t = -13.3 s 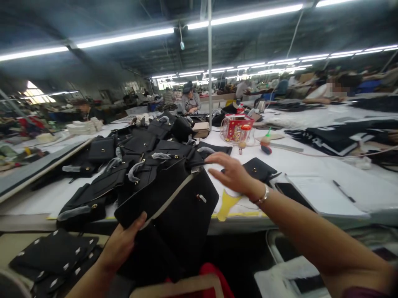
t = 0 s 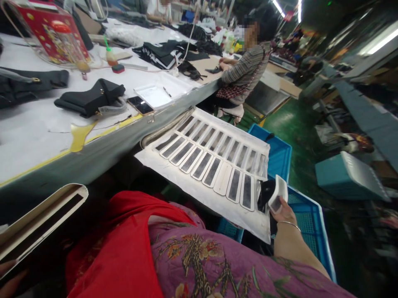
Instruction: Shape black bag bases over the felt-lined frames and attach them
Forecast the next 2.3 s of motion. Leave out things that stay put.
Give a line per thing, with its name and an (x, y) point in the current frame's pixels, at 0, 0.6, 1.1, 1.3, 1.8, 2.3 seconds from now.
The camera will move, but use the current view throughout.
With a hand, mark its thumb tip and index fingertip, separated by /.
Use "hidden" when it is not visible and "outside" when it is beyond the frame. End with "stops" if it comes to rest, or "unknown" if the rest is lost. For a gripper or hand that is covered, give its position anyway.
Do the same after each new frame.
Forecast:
black lining insert with white-edged gray felt base: (277, 195) (82, 146) outside outside outside outside
right hand: (280, 193)/(272, 189) (109, 150)/(104, 141) outside outside outside (32, 199)/outside

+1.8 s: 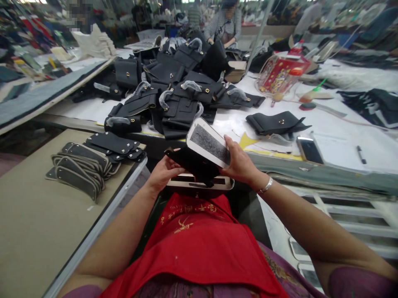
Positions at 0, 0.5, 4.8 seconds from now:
black lining insert with white-edged gray felt base: (205, 150) (205, 162) (198, 178)
left hand: (185, 169)/(181, 154) (177, 169)/(175, 161) (170, 173)/(165, 181)
right hand: (221, 166)/(226, 134) (224, 173)/(221, 148) (233, 170)/(230, 178)

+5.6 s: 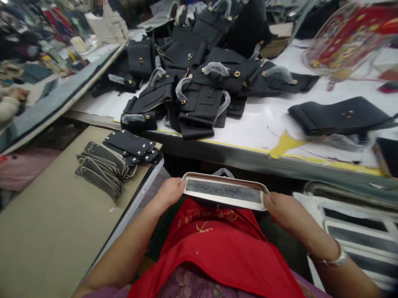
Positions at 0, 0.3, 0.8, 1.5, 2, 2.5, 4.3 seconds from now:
black leather bag shell with beige interior: (225, 195) (224, 196) (224, 197) (226, 199) (220, 198) (218, 195) (227, 217)
black lining insert with white-edged gray felt base: (224, 191) (223, 191) (223, 192) (225, 194) (221, 193) (218, 190) (226, 204)
left hand: (185, 181)/(183, 192) (183, 179)/(182, 191) (183, 183)/(180, 192) (190, 186)/(182, 188) stops
right hand: (263, 197)/(266, 211) (260, 197)/(268, 211) (260, 197)/(265, 210) (262, 199)/(265, 212) (265, 199)/(268, 209) (265, 197)/(265, 201) (268, 209)/(280, 218)

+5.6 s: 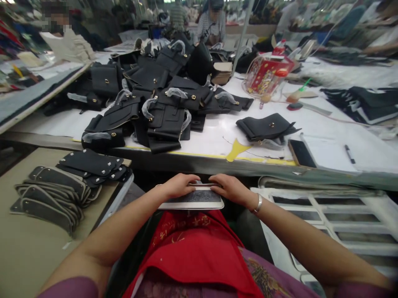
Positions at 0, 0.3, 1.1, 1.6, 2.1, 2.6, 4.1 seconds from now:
left hand: (194, 189)/(199, 179) (194, 190)/(199, 184) (182, 190)/(185, 188) (188, 157)/(189, 158) (193, 154)/(191, 148) (193, 153)/(192, 150) (193, 194)/(200, 192)

